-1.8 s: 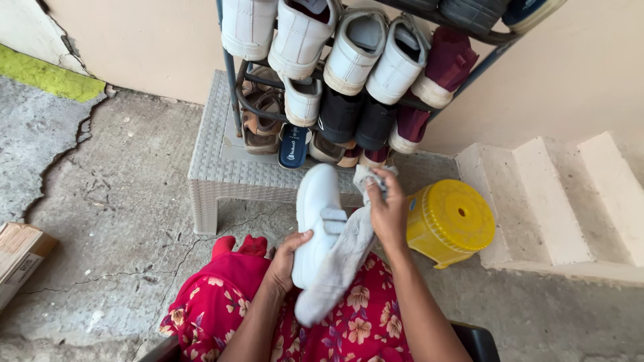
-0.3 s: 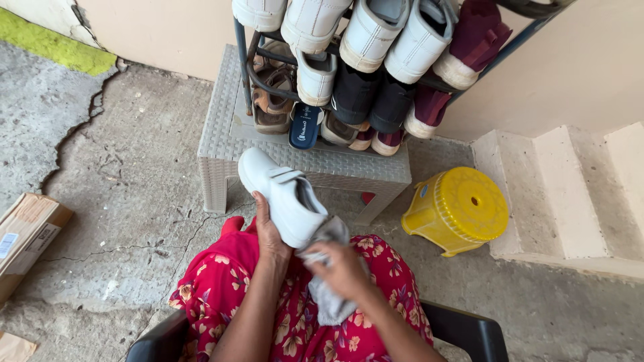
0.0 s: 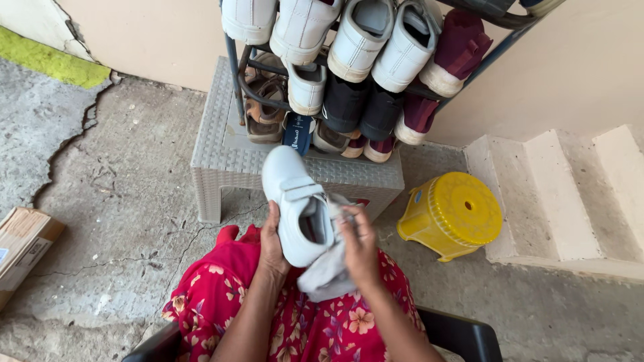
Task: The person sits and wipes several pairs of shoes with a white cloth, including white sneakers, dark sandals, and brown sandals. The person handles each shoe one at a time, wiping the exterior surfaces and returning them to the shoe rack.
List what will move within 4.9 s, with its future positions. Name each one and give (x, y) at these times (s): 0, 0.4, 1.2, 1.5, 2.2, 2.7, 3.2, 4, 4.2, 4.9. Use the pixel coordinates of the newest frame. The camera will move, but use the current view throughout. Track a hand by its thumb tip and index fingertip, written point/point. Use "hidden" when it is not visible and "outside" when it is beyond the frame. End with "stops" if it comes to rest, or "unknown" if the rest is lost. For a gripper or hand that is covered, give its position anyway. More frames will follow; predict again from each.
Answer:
white velcro sneaker: (296, 205) (292, 204) (333, 238) (336, 238) (297, 202) (294, 198) (302, 205) (280, 209) (275, 207) (292, 205)
white wiping cloth: (330, 263) (319, 279) (359, 174) (361, 192) (325, 266) (347, 238) (328, 194) (313, 228) (311, 247) (325, 211)
left hand: (270, 201)/(297, 195) (266, 202)/(292, 193) (332, 229)/(335, 243) (332, 232)/(333, 241) (278, 198)/(301, 199) (278, 197)/(294, 202) (298, 209)/(307, 209) (249, 206)/(276, 192) (244, 206)/(267, 191) (262, 200)/(291, 189)
right hand: (341, 219)/(336, 214) (326, 223)/(322, 222) (350, 174)/(353, 171) (367, 190)/(362, 190) (330, 221)/(319, 220) (359, 197)/(357, 195) (305, 218)/(308, 208) (300, 243)/(305, 239) (295, 255)/(301, 252) (326, 217)/(320, 213)

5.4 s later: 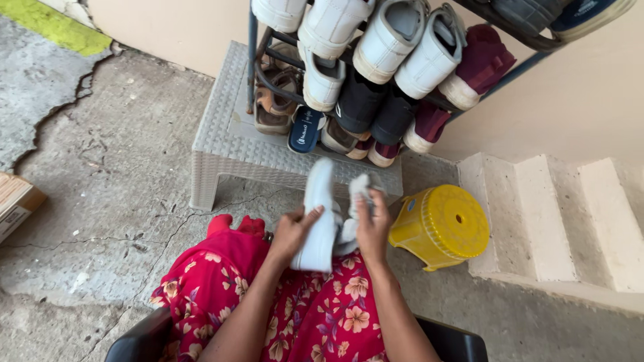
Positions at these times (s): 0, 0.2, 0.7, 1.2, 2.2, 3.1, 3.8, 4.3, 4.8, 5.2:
white velcro sneaker: (318, 217) (326, 229) (306, 205) (282, 193) (274, 192) (312, 203) (304, 192) (317, 198) (294, 161) (306, 191)
white wiping cloth: (354, 206) (350, 193) (346, 212) (304, 272) (332, 261) (359, 204) (323, 266) (326, 269) (340, 247) (319, 260)
left hand: (318, 211)/(308, 214) (335, 221)/(326, 222) (288, 193)/(302, 198) (260, 189)/(279, 189) (243, 190)/(270, 175) (281, 192)/(315, 194) (287, 189)/(306, 194) (315, 206)/(313, 200) (307, 197)/(269, 167) (302, 191)/(308, 192)
right hand: (358, 199)/(358, 194) (346, 196)/(352, 189) (355, 199)/(344, 198) (307, 265)/(303, 269) (348, 236)/(350, 223) (360, 198)/(358, 187) (324, 239)/(321, 230) (323, 251)/(317, 243) (359, 224)/(350, 210) (326, 231)/(315, 221)

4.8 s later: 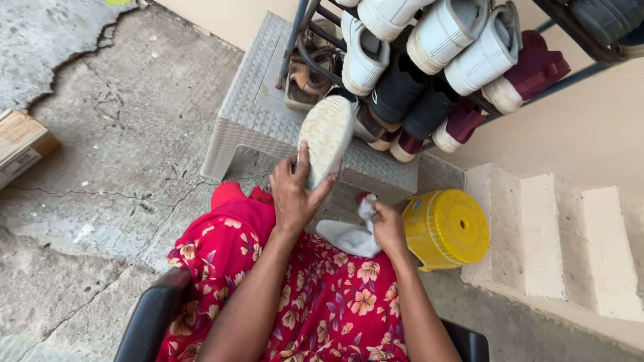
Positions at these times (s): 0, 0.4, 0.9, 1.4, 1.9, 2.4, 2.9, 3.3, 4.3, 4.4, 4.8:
white velcro sneaker: (326, 141) (332, 172) (350, 193) (292, 156) (306, 163) (303, 171) (328, 177) (306, 159) (355, 177) (349, 175) (362, 217)
white wiping cloth: (352, 233) (336, 242) (327, 258) (332, 241) (337, 218) (334, 209) (342, 235) (315, 235) (356, 204) (347, 199) (376, 231)
left hand: (334, 178)/(301, 143) (330, 171)/(332, 175) (350, 207)/(336, 173) (286, 153)/(289, 153) (283, 156)/(302, 154) (277, 160)/(298, 154) (308, 163)/(326, 171) (306, 167)/(300, 165) (340, 221)/(330, 175) (336, 211)/(325, 175) (364, 228)/(352, 200)
right hand: (375, 213)/(367, 199) (346, 214)/(335, 204) (326, 232)/(321, 221) (353, 216)/(347, 203) (344, 202)/(344, 204) (318, 218)/(322, 215) (367, 199)/(352, 186) (323, 223)/(311, 230) (345, 204)/(343, 194) (332, 211)/(332, 201) (396, 199)/(398, 192)

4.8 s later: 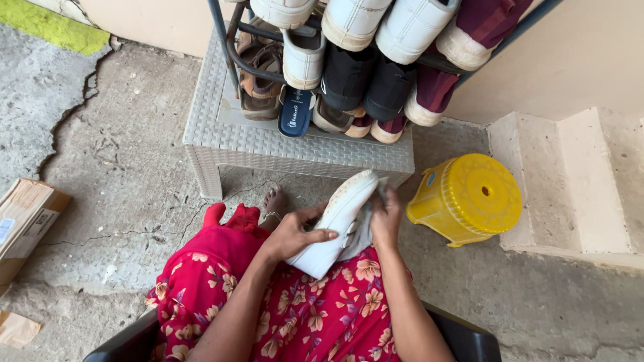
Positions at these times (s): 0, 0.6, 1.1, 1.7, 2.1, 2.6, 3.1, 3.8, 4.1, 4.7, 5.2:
white velcro sneaker: (335, 223) (317, 197) (317, 227) (317, 203) (297, 192) (248, 182) (260, 184) (296, 196) (284, 192) (316, 217) (300, 189)
white wiping cloth: (361, 230) (347, 234) (338, 197) (348, 194) (325, 250) (301, 239) (309, 248) (310, 256) (309, 253) (353, 194) (337, 199)
left hand: (334, 237)/(326, 205) (304, 202)/(314, 206) (323, 215)/(321, 217) (302, 201)/(313, 215) (287, 190)/(294, 196) (248, 181)/(232, 180) (233, 182)/(256, 170) (271, 182)/(298, 181) (257, 180)/(284, 180) (305, 196)/(321, 211) (285, 188)/(299, 197)
right hand: (377, 192)/(379, 184) (347, 196)/(334, 196) (330, 205)/(329, 198) (348, 193)/(336, 187) (325, 210)/(313, 199) (305, 227)/(299, 221) (306, 230)/(303, 218) (325, 206)/(312, 198) (318, 221)/(305, 208) (354, 190)/(350, 183) (322, 204)/(322, 191)

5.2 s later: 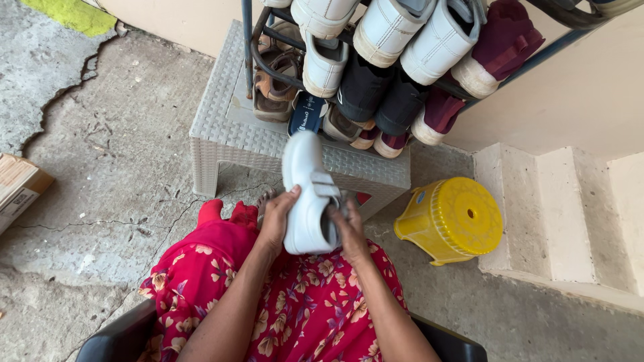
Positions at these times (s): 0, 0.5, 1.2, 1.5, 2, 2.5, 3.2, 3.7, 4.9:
white velcro sneaker: (310, 193) (276, 186) (283, 158) (282, 132) (285, 88) (265, 46) (266, 37) (272, 44) (272, 44)
white wiping cloth: (344, 206) (323, 220) (289, 241) (273, 215) (282, 189) (279, 154) (270, 125) (267, 123) (303, 193)
left hand: (296, 190)/(306, 201) (260, 179)/(271, 181) (230, 174)/(264, 166) (250, 171)/(274, 172) (265, 172)/(282, 173) (278, 173)/(292, 175) (282, 174)/(293, 178) (284, 176)/(293, 180) (308, 202)/(303, 213)
right hand: (331, 209)/(329, 197) (313, 226)/(327, 199) (283, 211)/(291, 200) (267, 182)/(281, 168) (273, 135)/(292, 125) (252, 79)/(270, 62) (253, 51)/(271, 15) (252, 58)/(275, 24) (304, 198)/(308, 185)

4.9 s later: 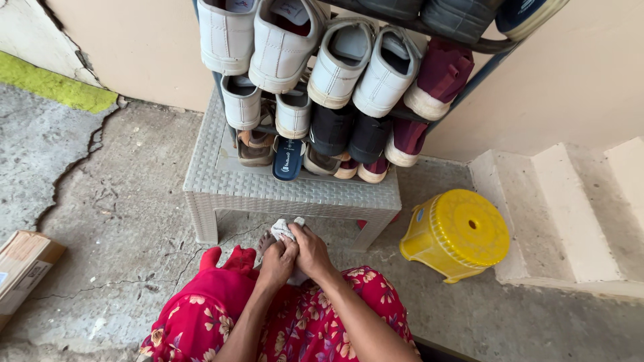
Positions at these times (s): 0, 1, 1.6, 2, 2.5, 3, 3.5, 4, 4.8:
white wiping cloth: (286, 233) (324, 232) (304, 236) (298, 245) (296, 243) (297, 242) (300, 242) (303, 246) (274, 232)
dark blue sandal: (288, 158) (288, 158) (288, 158) (288, 158) (291, 163) (283, 159) (285, 165) (271, 177) (269, 208)
left hand: (293, 241)/(291, 251) (240, 193)/(243, 196) (253, 180)/(252, 182) (277, 179)/(266, 178) (286, 174)/(285, 178) (272, 168)/(271, 173) (274, 182)/(273, 186) (250, 202)/(251, 208) (238, 225)/(227, 219)
right hand: (286, 238)/(289, 225) (339, 201)/(333, 199) (306, 211)/(302, 212) (299, 217)/(297, 216) (296, 219)/(294, 217) (297, 217)/(298, 214) (301, 215)/(300, 214) (305, 216)/(303, 214) (269, 249)/(268, 229)

